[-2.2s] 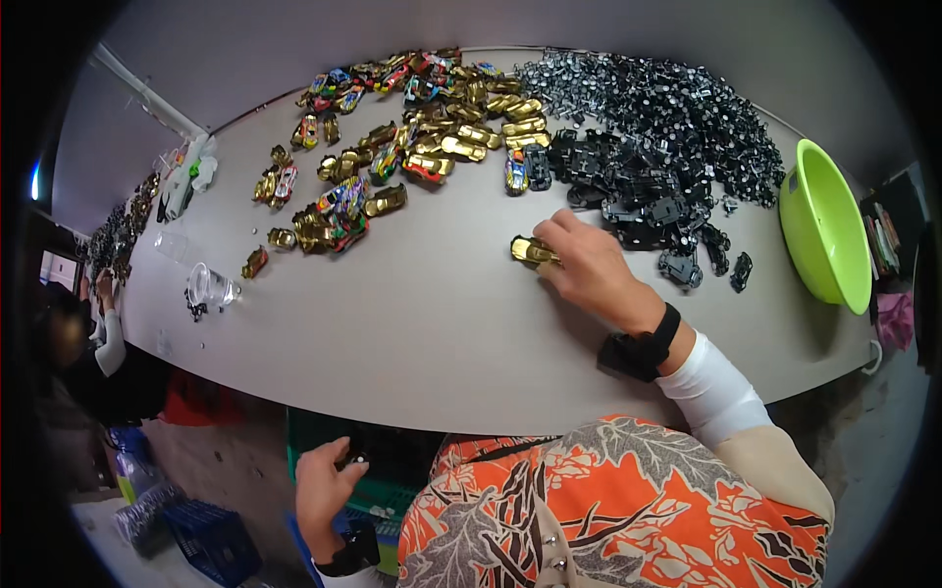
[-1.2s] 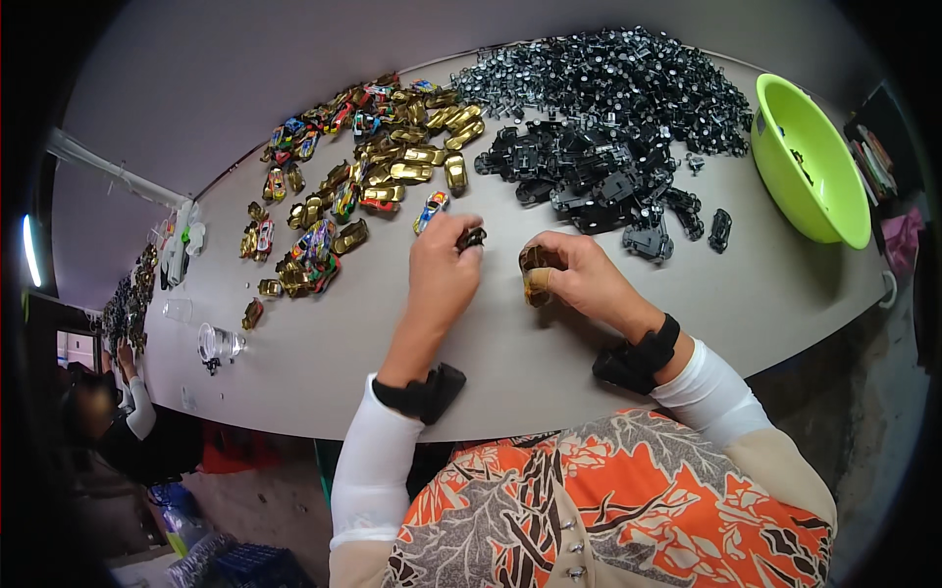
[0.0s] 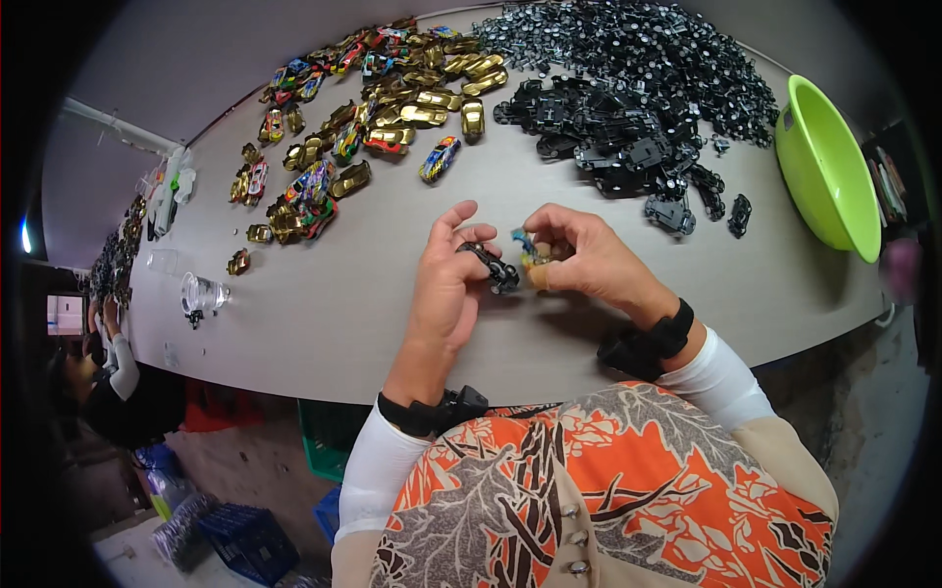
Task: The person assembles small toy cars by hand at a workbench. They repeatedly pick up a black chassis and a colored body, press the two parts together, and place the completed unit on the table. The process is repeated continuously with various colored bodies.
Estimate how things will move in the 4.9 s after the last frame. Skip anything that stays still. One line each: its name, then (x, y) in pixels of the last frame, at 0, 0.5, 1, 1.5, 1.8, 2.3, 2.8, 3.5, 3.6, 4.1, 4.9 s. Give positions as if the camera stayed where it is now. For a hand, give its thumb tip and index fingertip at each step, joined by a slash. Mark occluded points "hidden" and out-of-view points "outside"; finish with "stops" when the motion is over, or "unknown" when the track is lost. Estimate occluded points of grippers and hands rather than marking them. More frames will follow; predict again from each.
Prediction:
gold car body with blue and green print: (528, 253) (541, 244) (545, 246) (540, 252) (528, 254) (514, 275) (517, 284) (511, 312) (512, 313) (485, 293) (511, 325)
black toy car chassis: (490, 268) (496, 254) (491, 264) (493, 268) (501, 272) (505, 280) (510, 288) (507, 323) (509, 324) (490, 305) (502, 333)
small metal hand tool: hidden hidden hidden hidden (557, 264) (544, 285) (545, 278) (551, 310) (553, 312) (542, 302) (539, 316)
left hand: (488, 260)/(477, 208) (486, 255)/(475, 226) (483, 264)/(484, 223) (487, 274)/(488, 224) (498, 283)/(499, 228) (515, 299)/(508, 248) (515, 301)/(518, 253) (525, 336)/(526, 318) (529, 337)/(532, 323) (497, 310)/(493, 273) (521, 344)/(526, 332)
right hand: (531, 276)/(528, 245) (540, 257)/(537, 232) (544, 256)/(539, 219) (544, 268)/(543, 225) (537, 278)/(530, 241) (531, 298)/(515, 256) (529, 289)/(518, 263) (548, 317)/(545, 316) (548, 320)/(540, 314) (537, 311)/(523, 302) (533, 328)/(527, 324)

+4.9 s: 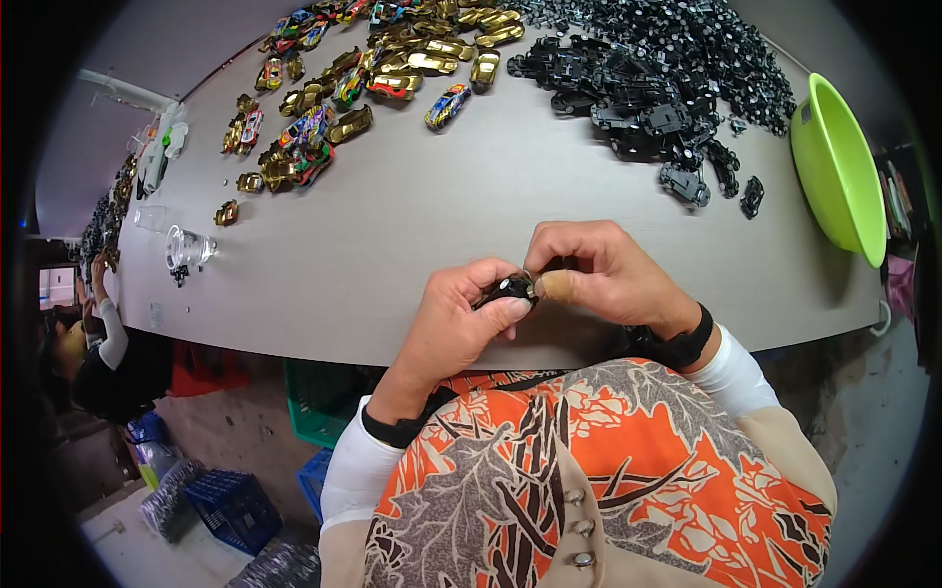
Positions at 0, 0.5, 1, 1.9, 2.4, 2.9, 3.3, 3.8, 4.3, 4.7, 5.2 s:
gold car body with blue and green print: (515, 284) (437, 358) hidden hidden hidden hidden hidden hidden hidden hidden hidden
black toy car chassis: (506, 291) (436, 365) hidden hidden hidden hidden hidden hidden hidden hidden hidden
gold car body with purple print: (484, 69) (484, 69) (484, 69) (561, 183) (566, 191) (555, 198) (545, 193) (527, 216) (533, 226) (556, 212) (560, 221)
black toy car chassis: hidden hidden hidden (506, 99) (536, 167) (517, 215) (524, 234) (518, 225) (521, 235) (508, 229) (513, 235)
small metal hand tool: (548, 275) (530, 180) (514, 111) (592, 183) (608, 152) (588, 177) (573, 195) (561, 221) (552, 238) (579, 223) hidden
left hand: (525, 305)/(531, 292) (450, 377)/(455, 359) (423, 191)/(414, 165) (490, 114)/(487, 89) (515, 189)/(519, 154) (514, 223)/(508, 180) (510, 217)/(520, 212) (533, 236)/(519, 196) (522, 240)/(516, 215) (493, 225)/(500, 203) (500, 232)/(508, 209)
right hand: (540, 288)/(534, 283) (497, 322)/(483, 309) (518, 112)/(513, 107) (596, 191)/(594, 182) (596, 170)/(602, 152) (572, 208)/(574, 200) (575, 201)/(580, 191) (545, 236)/(545, 209) (542, 259)/(530, 214) (559, 252)/(546, 174) (559, 260)/(549, 195)

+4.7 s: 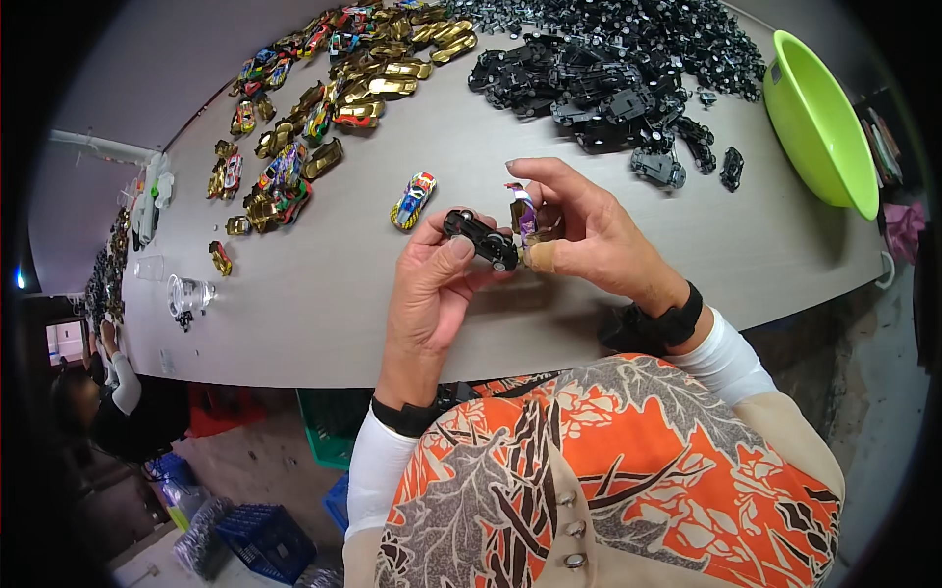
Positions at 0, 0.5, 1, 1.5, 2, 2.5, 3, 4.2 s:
gold car body with purple print: (523, 218) (529, 226) (515, 248) (510, 256) (518, 262) (501, 271) (511, 281) (504, 300)
black toy car chassis: (481, 240) (485, 246) (497, 253) (505, 268) (509, 270) (496, 284) (509, 293) (500, 312)
small metal hand tool: (548, 225) hidden hidden hidden (540, 238) (546, 265) (544, 283) (539, 301)
left hand: (464, 239)/(471, 215) (470, 245)/(478, 220) (494, 255)/(490, 224) (508, 266)/(503, 229) (521, 289)/(522, 248) (526, 310)/(515, 269) (535, 313)/(526, 299) (517, 321)/(522, 305)
right hand: (531, 257)/(508, 181) (534, 264)/(514, 202) (533, 272)/(506, 235) (524, 265)/(499, 240) (523, 271)/(521, 246) (547, 276)/(540, 276) (543, 290)/(539, 285) (539, 309)/(534, 306)

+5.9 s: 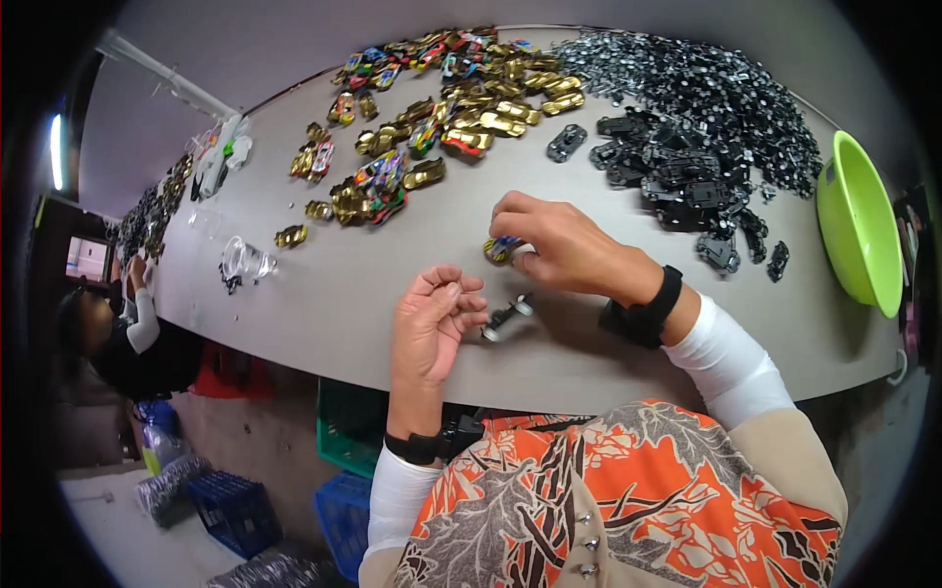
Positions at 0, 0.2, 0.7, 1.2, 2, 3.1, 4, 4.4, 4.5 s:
blue, yellow and red printed car body: (502, 248) (510, 255) (588, 277) (573, 304) (591, 294) (556, 311) (566, 312) (554, 313) (560, 321)
black toy car chassis: (505, 318) (502, 354) (500, 331) (548, 294) (551, 315) (552, 322) (559, 325) (549, 327) (557, 333)
small metal hand tool: hidden hidden hidden (592, 305) (611, 295) (586, 325) (589, 325) (593, 308) (596, 319)
left hand: (454, 284)/(459, 275) (455, 306)/(449, 289) (501, 343)/(491, 322) (551, 308)/(551, 284) (547, 315)/(542, 273) (548, 329)/(549, 288) (558, 335)/(560, 291) (555, 330)/(558, 306) (561, 338)/(565, 321)
right hand: (519, 266)/(501, 246) (530, 253)/(519, 244) (597, 284)/(586, 262) (601, 305)/(590, 284) (592, 307)/(595, 279) (573, 333)/(560, 296) (573, 337)/(565, 306) (590, 323)/(585, 316) (596, 332)/(590, 331)

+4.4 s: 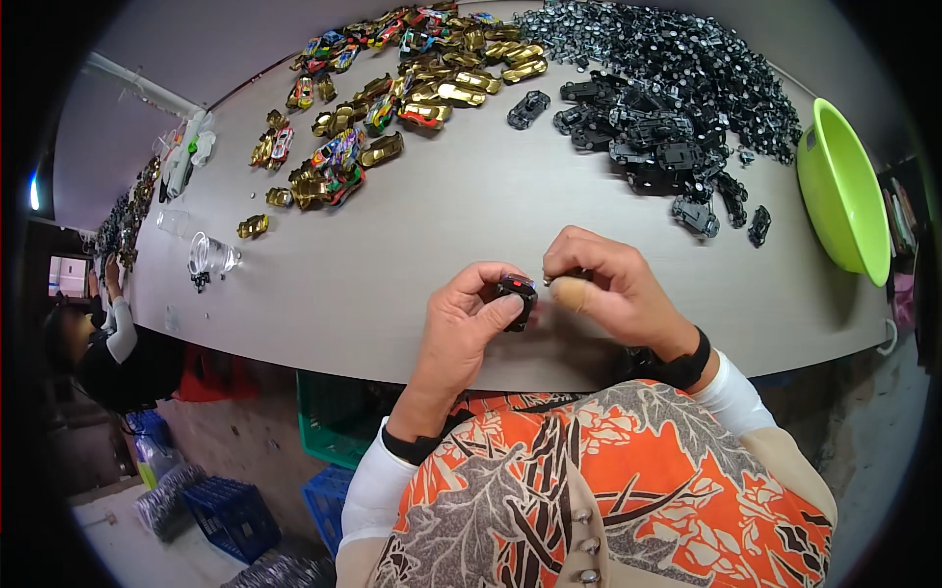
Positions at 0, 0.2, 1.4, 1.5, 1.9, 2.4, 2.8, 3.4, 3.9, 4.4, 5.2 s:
blue, yellow and red printed car body: (518, 285) (526, 294) (512, 295) (521, 299) (522, 315) (401, 394) hidden hidden hidden hidden hidden
black toy car chassis: (515, 301) (525, 307) (511, 316) (519, 311) (519, 324) (397, 402) hidden hidden hidden hidden hidden
black toy car chassis: (528, 109) (528, 109) (528, 109) (528, 109) (528, 109) (528, 109) (517, 134) (388, 184) (385, 185) (444, 221) (492, 249)
gold car body with red and yellow print: (424, 116) (424, 116) (424, 116) (424, 116) (424, 116) (424, 116) (424, 116) (422, 122) (448, 137) (482, 202) (535, 258)
small metal hand tool: (561, 278) (565, 290) (571, 310) (569, 307) (555, 318) hidden hidden hidden (484, 129) (510, 173) (558, 266)
left hand: (522, 304)/(524, 279) (529, 312)/(533, 294) (520, 313)/(526, 296) (529, 320)/(532, 295) (537, 334)/(535, 320) (414, 406)/(409, 386) (328, 368)/(317, 353) (424, 262)/(428, 249) (386, 213)/(376, 192) (450, 240)/(437, 210) (523, 253)/(511, 228)
right hand: (558, 295)/(553, 287) (566, 304)/(560, 303) (577, 314)/(576, 313) (576, 315)/(575, 310) (556, 327)/(552, 324) (513, 225)/(498, 216) (536, 135)/(520, 124) (432, 133)/(418, 118) (482, 133)/(473, 123) (506, 213)/(501, 196) (549, 271)/(547, 247)

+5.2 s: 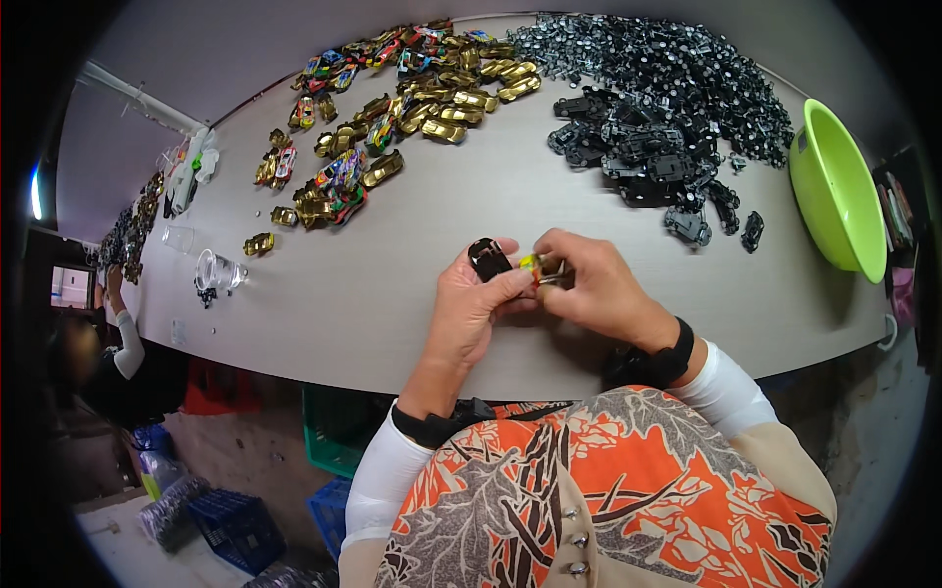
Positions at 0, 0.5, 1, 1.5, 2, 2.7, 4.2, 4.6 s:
black toy car chassis: (490, 263) (517, 281) (509, 282) (524, 290) (544, 284) (529, 314) (512, 337) (522, 347)
gold car body with red and yellow print: (531, 270) (544, 269) (548, 268) (535, 283) (551, 277) (538, 305) (513, 328) (523, 337)
small metal hand tool: (553, 278) (563, 278) (575, 278) (560, 298) (563, 301) (566, 305) (557, 322) (559, 337)
left hand: (520, 266)/(508, 242) (520, 289)/(519, 251) (514, 294)/(506, 251) (533, 311)/(527, 260) (548, 294)/(551, 253) (537, 323)/(541, 309) (524, 347)/(531, 321) (534, 359)/(540, 342)
right hand: (545, 283)/(543, 260) (552, 284)/(539, 251) (554, 292)/(551, 252) (553, 307)/(540, 272) (548, 299)/(549, 274) (572, 312)/(568, 313) (559, 334)/(554, 327) (557, 345)/(551, 341)

